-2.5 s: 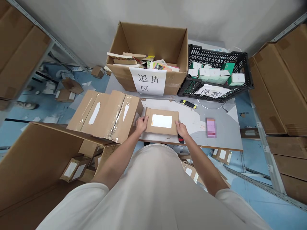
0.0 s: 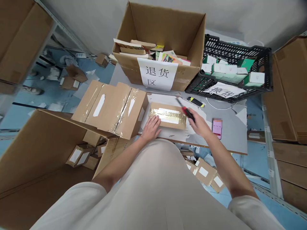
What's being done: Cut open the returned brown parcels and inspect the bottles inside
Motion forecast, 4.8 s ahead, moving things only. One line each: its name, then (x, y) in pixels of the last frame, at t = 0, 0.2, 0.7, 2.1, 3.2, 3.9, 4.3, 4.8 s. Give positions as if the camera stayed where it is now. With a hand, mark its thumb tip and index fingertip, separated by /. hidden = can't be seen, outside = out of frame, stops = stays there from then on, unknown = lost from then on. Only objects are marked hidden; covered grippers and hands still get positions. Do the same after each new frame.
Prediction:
small brown taped parcel: (167, 116) (168, 116) (168, 115) (170, 116) hidden (172, 114) (174, 113) (173, 112)
red and black utility knife: (175, 120) (164, 114) (165, 112) (195, 127) (201, 136) (193, 122) (191, 116) (187, 133)
left hand: (161, 130)/(161, 120) (161, 129)/(161, 119) (162, 130)/(161, 119) (171, 129)/(169, 107) unknown

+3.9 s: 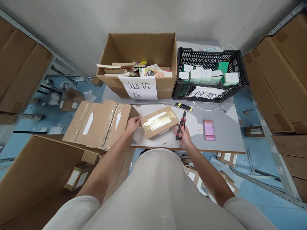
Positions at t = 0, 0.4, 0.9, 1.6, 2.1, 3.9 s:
red and black utility knife: (181, 127) (177, 121) (176, 139) (182, 118) (184, 132) (188, 127)
left hand: (142, 120)/(143, 120) (151, 135)/(150, 135) (154, 106)/(155, 102) (142, 132)/(139, 125) (159, 133)/(153, 118) (156, 134)/(151, 121)
right hand: (182, 125)/(181, 124) (177, 119)/(178, 116) (178, 138)/(176, 138) (180, 117)/(181, 117) (184, 133)/(185, 125) (184, 133)/(185, 129)

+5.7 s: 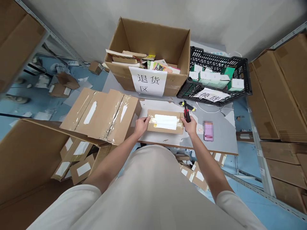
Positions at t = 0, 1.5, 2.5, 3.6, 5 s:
red and black utility knife: (187, 113) (161, 116) (166, 115) (193, 123) (190, 131)
left hand: (149, 117)/(149, 120) (156, 128)/(158, 123) (156, 129)/(158, 123) (158, 129)/(159, 123) (168, 132)/(168, 112)
right hand: (181, 118)/(185, 120) (167, 118)/(157, 116) (173, 117)/(163, 114) (206, 127)/(191, 122) (194, 141)/(191, 130)

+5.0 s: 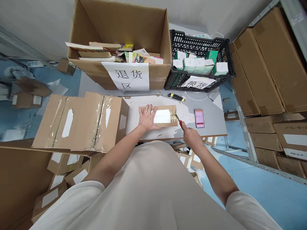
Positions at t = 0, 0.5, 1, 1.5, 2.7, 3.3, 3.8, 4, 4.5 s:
red and black utility knife: (181, 123) (179, 125) (190, 133) (173, 119) (186, 109) (186, 119) (182, 124) (182, 125) (191, 126)
left hand: (160, 127)/(156, 107) (161, 128)/(156, 107) (162, 127)/(156, 107) (143, 123)/(144, 117) (143, 129)/(139, 126) (158, 129)/(150, 111) (159, 129)/(149, 110) (159, 129)/(149, 110) (155, 127)/(149, 113)
right hand: (186, 132)/(182, 122) (185, 134)/(182, 124) (185, 134)/(188, 127) (167, 114)/(168, 113) (178, 106)/(177, 104) (183, 126)/(179, 115) (186, 133)/(179, 121) (187, 136)/(181, 123) (187, 129)/(189, 121)

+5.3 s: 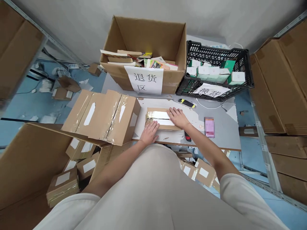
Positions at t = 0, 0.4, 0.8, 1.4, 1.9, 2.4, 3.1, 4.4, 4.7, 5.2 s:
small brown taped parcel: (163, 119) (164, 116) (164, 117) (164, 118) (164, 117) (164, 119) (162, 116) (162, 103) stops
green and white product box: hidden (163, 115) (163, 115) (163, 115) (163, 115) (163, 115) (164, 116) (166, 132) stops
left hand: (158, 136)/(159, 124) (157, 139)/(160, 125) (155, 135)/(156, 117) (150, 128)/(154, 110) (159, 124)/(160, 125) (157, 129)/(148, 112) (157, 129)/(146, 112) (161, 137)/(158, 119) (167, 139)/(164, 120) (167, 139)/(163, 120)
right hand: (171, 119)/(168, 112) (172, 104)/(173, 104) (170, 118)/(167, 116) (174, 135)/(172, 135) (171, 124)/(170, 125) (177, 125)/(182, 114) (155, 121)/(150, 119) (166, 138)/(168, 134) (166, 138)/(168, 128) (165, 138)/(166, 127)

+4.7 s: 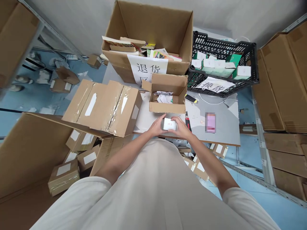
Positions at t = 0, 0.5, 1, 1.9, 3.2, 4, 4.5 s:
green and white product box: (169, 125) (168, 125) (169, 126) (169, 126) (165, 126) (172, 132) (172, 132)
pale blue bottle: hidden hidden hidden (169, 123) (173, 123) (177, 99) (177, 100)
left hand: (169, 132)/(166, 114) (169, 132)/(165, 114) (167, 130)/(167, 115) (167, 132)/(166, 119) (168, 132)/(166, 119) (163, 120)/(169, 116) (166, 119)/(170, 111)
right hand: (168, 131)/(170, 121) (167, 131)/(168, 120) (170, 137)/(169, 137) (174, 130)/(175, 121) (180, 126)/(180, 119) (194, 80)/(194, 74) (202, 80)/(194, 76)

